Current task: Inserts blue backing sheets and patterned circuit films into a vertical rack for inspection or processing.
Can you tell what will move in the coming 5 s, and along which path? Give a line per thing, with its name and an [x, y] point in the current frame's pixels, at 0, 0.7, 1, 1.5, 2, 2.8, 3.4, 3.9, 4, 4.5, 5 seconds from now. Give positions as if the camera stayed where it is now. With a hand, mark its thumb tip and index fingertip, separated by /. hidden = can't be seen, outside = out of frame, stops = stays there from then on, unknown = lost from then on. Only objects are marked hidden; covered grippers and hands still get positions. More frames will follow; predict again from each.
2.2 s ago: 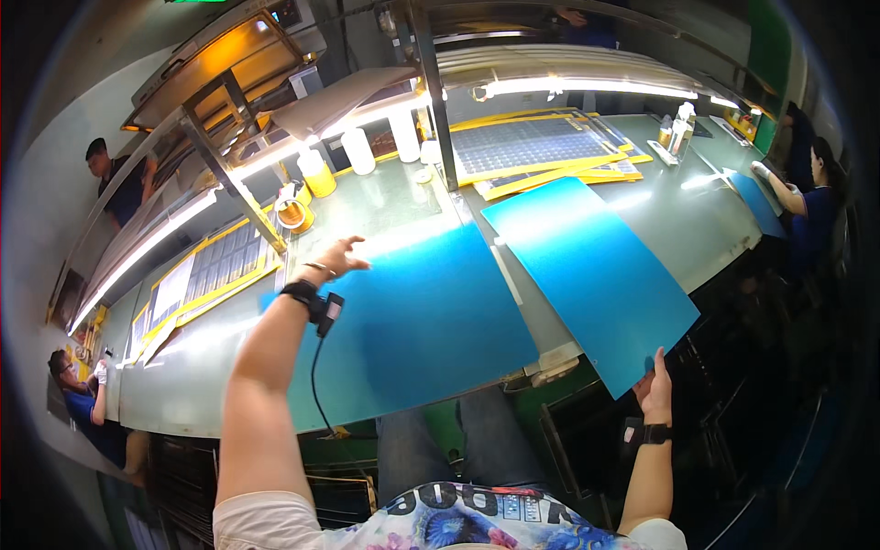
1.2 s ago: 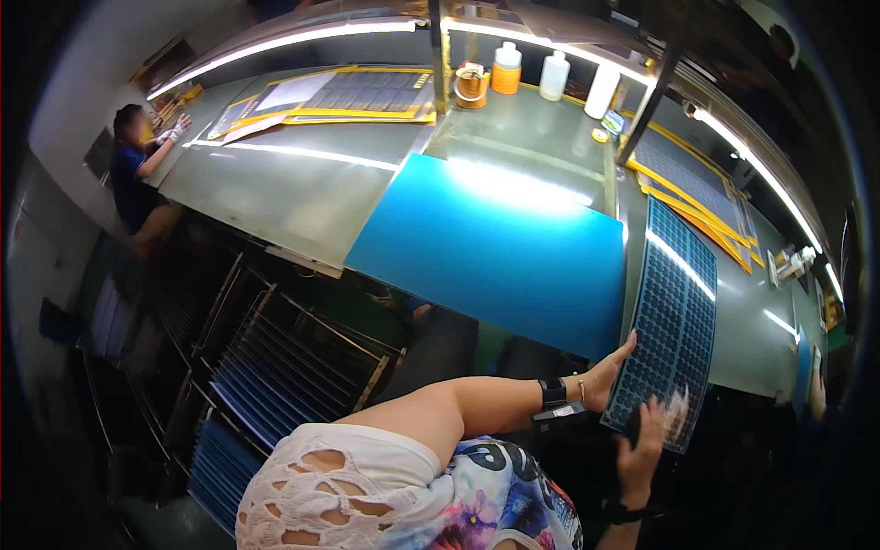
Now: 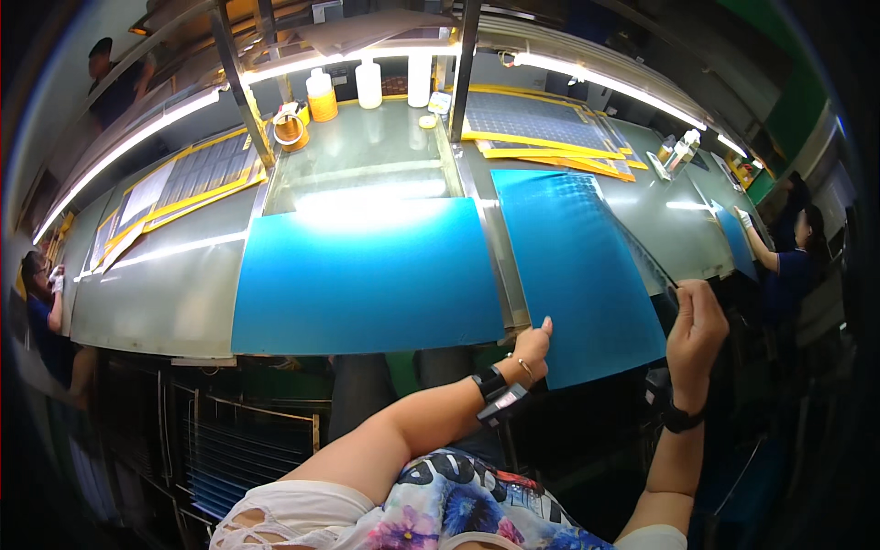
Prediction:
transparent patterned circuit film: [619, 234] [581, 259] [578, 264] [647, 206] [455, 330] [366, 282] [356, 293] [357, 286] stops
left hand: [549, 314]/[550, 326] [550, 321]/[559, 326] [530, 315]/[561, 317] [557, 310]/[562, 323] [287, 260]/[335, 264] [239, 237]/[241, 238] [252, 250]/[249, 242] [250, 247]/[257, 231] [253, 247]/[258, 231] [239, 239]/[231, 223] [233, 242]/[228, 227]
right hand: [688, 287]/[684, 292] [606, 351]/[602, 346] [582, 364]/[581, 360] [724, 353]/[721, 344] [607, 378]/[603, 373] [507, 339]/[512, 344] [511, 341]/[518, 346] [513, 342]/[520, 346] [517, 344]/[524, 349] [506, 331]/[511, 338] [499, 340]/[508, 342]

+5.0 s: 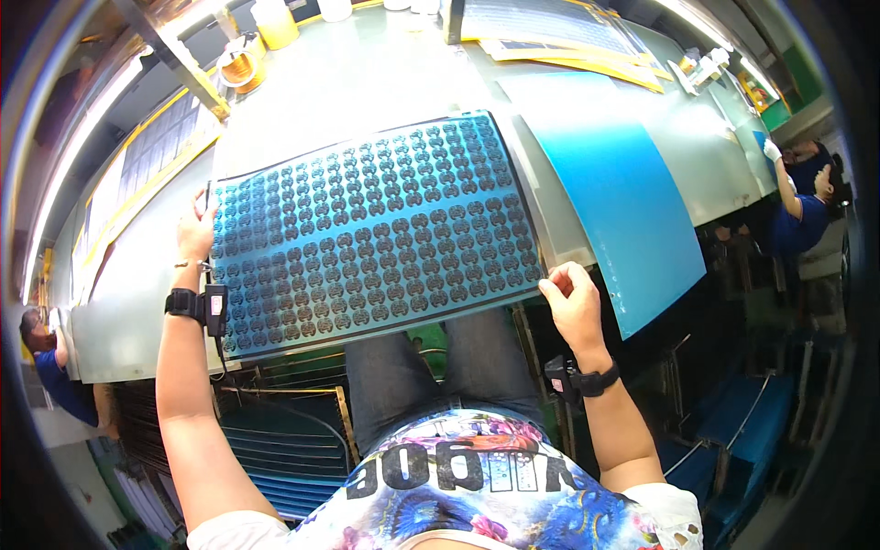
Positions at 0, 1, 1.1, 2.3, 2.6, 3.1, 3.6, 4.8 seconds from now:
blue backing sheet: [371, 234] [371, 234] [371, 234] [371, 234] [371, 234] [371, 234] [356, 249] [486, 60]
transparent patterned circuit film: [371, 228] [358, 241] [357, 241] [369, 244] [356, 242] [349, 251] [354, 250] [490, 57]
left hand: [209, 210]/[201, 196] [229, 211]/[230, 203] [231, 211]/[230, 203] [263, 232]/[241, 198] [259, 220]/[220, 194] [241, 358]/[207, 356] [243, 351]/[254, 354] [139, 82]/[173, 54]
right hand: [541, 283]/[551, 284] [551, 294]/[562, 271] [551, 293]/[558, 264] [493, 186]/[488, 127] [544, 288]/[540, 237] [542, 306]/[552, 263] [553, 288]/[546, 289] [609, 343]/[610, 297]

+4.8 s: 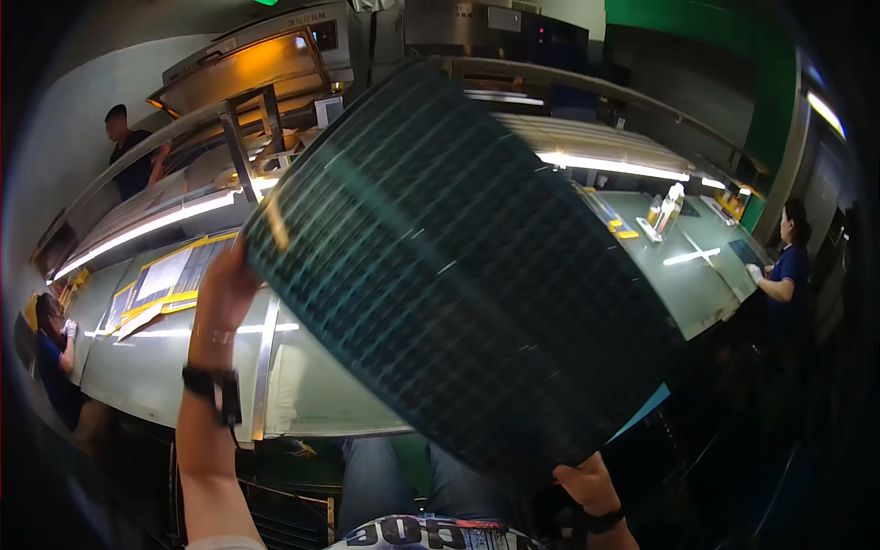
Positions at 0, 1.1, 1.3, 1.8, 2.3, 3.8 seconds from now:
blue backing sheet: [643, 410] [643, 410] [643, 410] [567, 399] [721, 484] [665, 524]
left hand: [239, 250]/[261, 237] [346, 413]/[355, 403] [385, 437]/[396, 431] [380, 457]/[386, 455] [369, 461]/[372, 460] [327, 456]/[327, 451]
right hand: [554, 475]/[555, 441] [610, 186]/[610, 187] [656, 354]/[668, 355] [573, 465]/[563, 454] [663, 542]/[662, 538] outside

